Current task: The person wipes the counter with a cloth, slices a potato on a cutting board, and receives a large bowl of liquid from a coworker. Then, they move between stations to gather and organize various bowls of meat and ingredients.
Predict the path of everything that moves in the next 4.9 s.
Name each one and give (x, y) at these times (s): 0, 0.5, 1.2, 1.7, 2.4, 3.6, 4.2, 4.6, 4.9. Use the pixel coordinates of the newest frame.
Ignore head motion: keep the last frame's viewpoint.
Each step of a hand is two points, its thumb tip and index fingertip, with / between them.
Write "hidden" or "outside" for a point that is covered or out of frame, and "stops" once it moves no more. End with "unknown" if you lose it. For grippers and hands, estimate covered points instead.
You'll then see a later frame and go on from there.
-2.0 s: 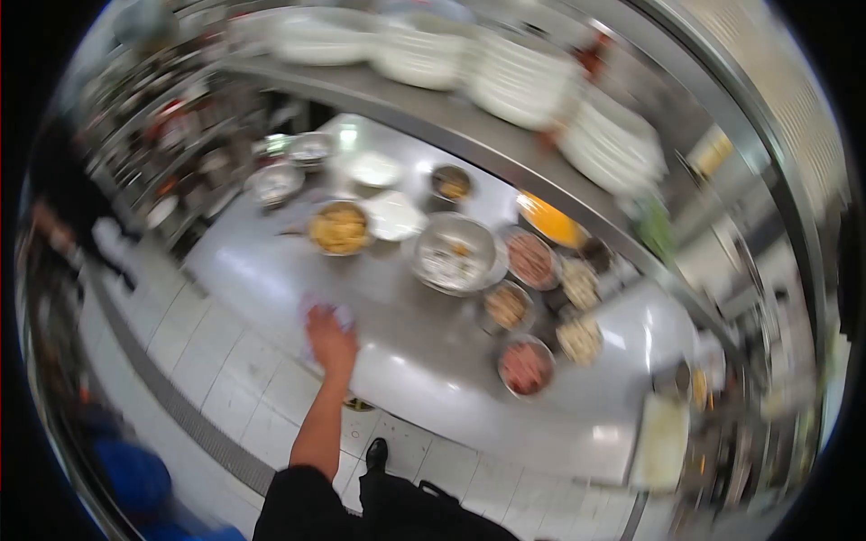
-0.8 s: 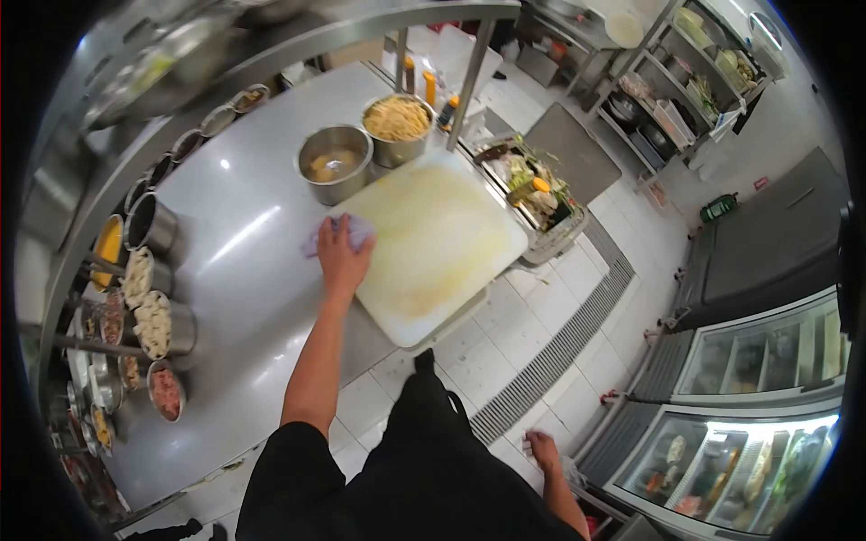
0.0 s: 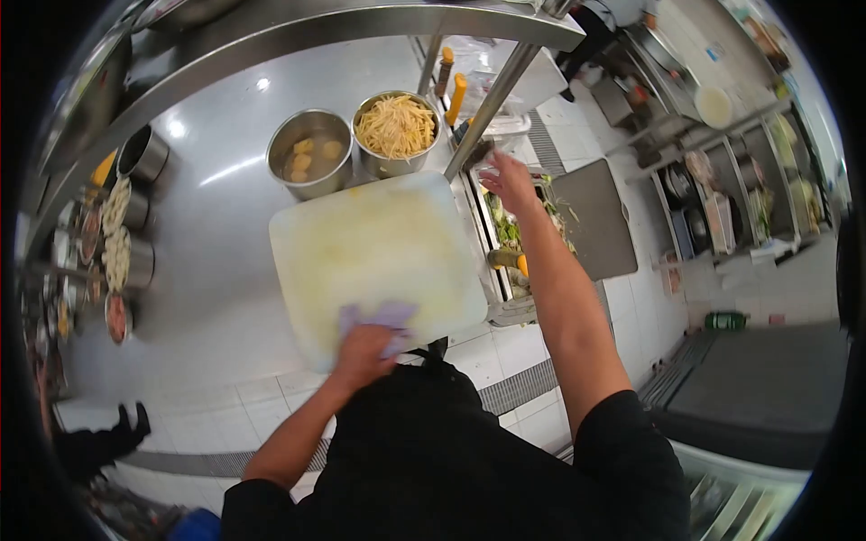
purple cloth: (377, 325) (274, 349) (251, 308) (174, 332) stops
long knife with yellow handle: (502, 258) (537, 293) (213, 339) (435, 306) (497, 329) (524, 294) (516, 291) (498, 283) (486, 286)
peeled potato piece: hidden hidden hidden hidden (308, 116) (371, 239) stops
left hand: (394, 352)/(397, 333) (281, 360)/(264, 353) (231, 309)/(233, 299) (183, 240)/(171, 224) (317, 120)/(309, 113) (381, 125)/(380, 116) (393, 151)/(391, 146) (357, 113)/(354, 113) (363, 234)/(357, 223)
right hand: (502, 142)/(488, 151) (549, 312)/(554, 304) (280, 354)/(282, 327) (471, 346)/(478, 326) (508, 382)/(515, 369) (530, 358)/(534, 346) (523, 352)/(526, 341) (509, 337)/(515, 318) (498, 330)/(506, 316)

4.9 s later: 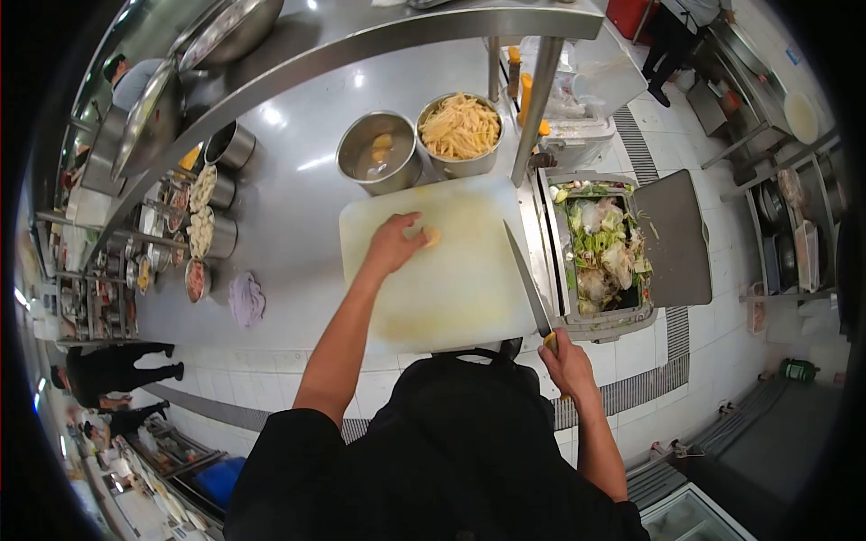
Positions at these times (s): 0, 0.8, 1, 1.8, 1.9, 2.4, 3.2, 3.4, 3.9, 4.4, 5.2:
long knife with yellow handle: (533, 298) (519, 302) (516, 300) (501, 328) (504, 332) (467, 282) (481, 306) (487, 317) (493, 325) (487, 321) (463, 283)
peeled potato piece: (430, 237) (454, 276) (457, 289) (468, 302) (469, 301) (471, 298) (473, 298) (473, 297) (475, 297) hidden hidden
left hand: (422, 231)/(419, 221) (448, 281)/(449, 263) (457, 296)/(453, 277) (464, 300)/(466, 288) stops
right hand: (543, 345)/(555, 331) (525, 348)/(539, 341) (524, 350)/(538, 339) (529, 378)/(539, 360) (532, 383)/(543, 366) (495, 324)/(507, 319) (508, 350)/(521, 342) (516, 365)/(529, 356) (520, 375)/(534, 366) (515, 370)/(529, 364) (488, 331)/(500, 328)

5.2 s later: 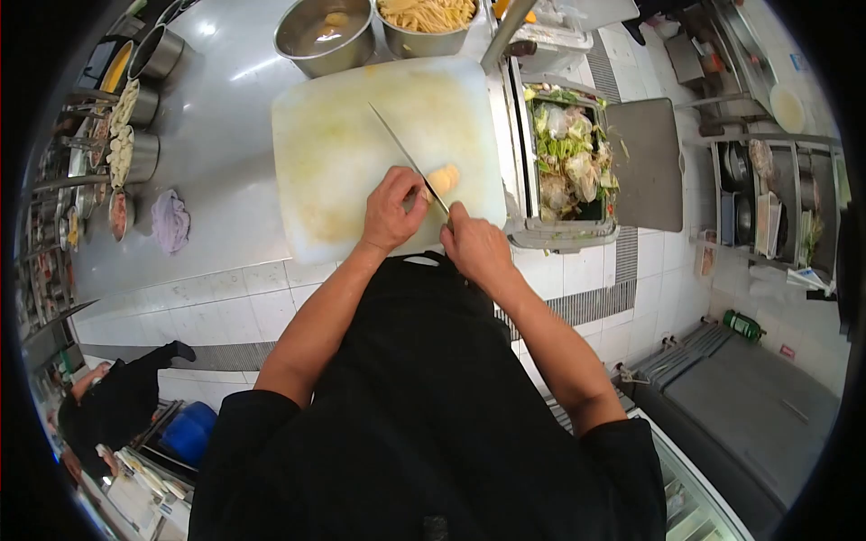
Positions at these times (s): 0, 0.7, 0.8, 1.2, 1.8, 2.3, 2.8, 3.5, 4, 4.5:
long knife with yellow handle: (419, 172) (442, 206) (435, 199) (430, 189) (429, 187) (421, 178) (432, 189) (429, 190) (439, 199) (460, 197)
right hand: (450, 230)/(464, 226) (470, 262)/(485, 255) (465, 261)/(480, 255) (462, 245)/(476, 239) (462, 246)/(476, 241) (446, 230)/(459, 225) (460, 247)/(473, 242) (452, 248)/(467, 245) (469, 258)/(483, 254) (489, 258)/(503, 254)

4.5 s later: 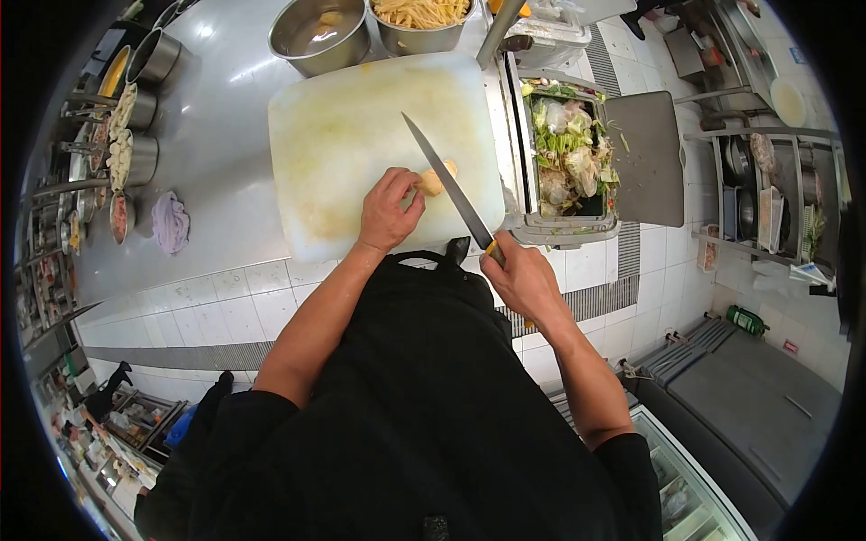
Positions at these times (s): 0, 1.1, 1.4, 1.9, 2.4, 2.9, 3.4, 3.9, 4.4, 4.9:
long knife with yellow handle: (456, 193) (446, 200) (441, 197) (427, 184) (443, 177) (449, 190) (428, 182) (493, 171) (496, 166) (472, 184)
peeled potato piece: (433, 179) (437, 178) (437, 178) (435, 177) (433, 175) (432, 175) (437, 173) (437, 170) (458, 176) (443, 180)
left hand: (420, 191)/(419, 177) (415, 189)/(417, 179) (413, 189)/(415, 178) (412, 184)/(412, 176) (414, 183)/(414, 177) (411, 183)/(413, 176) (412, 182)/(412, 177) (421, 189)/(419, 172) (468, 180)/(444, 148) (441, 194)/(423, 159)
right hand: (486, 254)/(500, 250) (483, 257)/(496, 252) (477, 254)/(493, 250) (460, 237)/(476, 235) (476, 235)/(492, 233) (485, 242)/(500, 243) (462, 228)/(477, 228) (505, 234)/(519, 237) (533, 217)/(536, 204) (512, 239)/(512, 217)

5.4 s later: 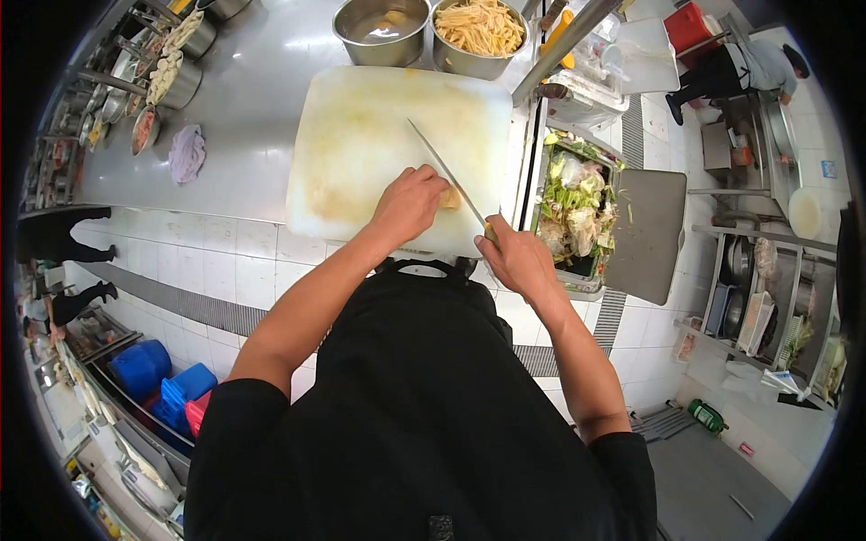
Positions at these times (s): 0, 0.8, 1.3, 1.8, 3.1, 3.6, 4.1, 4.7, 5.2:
long knife with yellow handle: (456, 185) (441, 166) (460, 203) (439, 163) (444, 180) (434, 162) (450, 204) (439, 189) (425, 157)
right hand: (483, 238)/(496, 231) (467, 223)/(482, 217) (483, 256)/(500, 253) (462, 222)/(477, 219) (466, 230)/(483, 227) (456, 216)/(472, 212) (475, 259)/(492, 253) (460, 241)/(475, 237) (451, 210)/(467, 206)

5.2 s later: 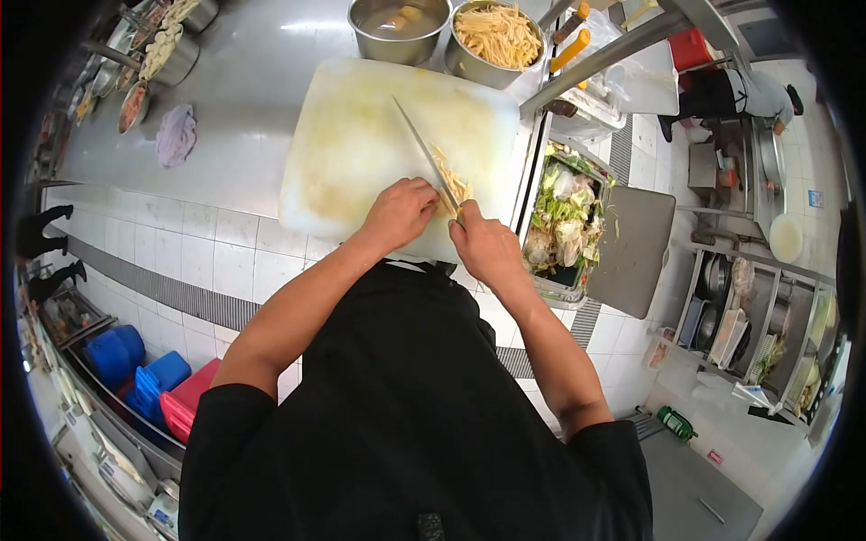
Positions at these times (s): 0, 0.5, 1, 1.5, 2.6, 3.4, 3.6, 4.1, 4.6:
long knife with yellow handle: (433, 164) (432, 184) (434, 193) (449, 219) (423, 177) (425, 188) (414, 165) (413, 171) (417, 180)
left hand: (431, 204)/(435, 197) (428, 204)/(430, 198) (427, 205)/(429, 199) (424, 206)/(428, 198) (421, 206)/(429, 196) (419, 205)/(423, 199) stops
right hand: (455, 220)/(471, 217) (453, 240)/(469, 237) (457, 252)/(470, 248) (474, 278)/(490, 270) (450, 237)/(464, 233) (450, 247)/(464, 242) (439, 220)/(455, 212) (434, 230)/(447, 221) (438, 239)/(453, 231)

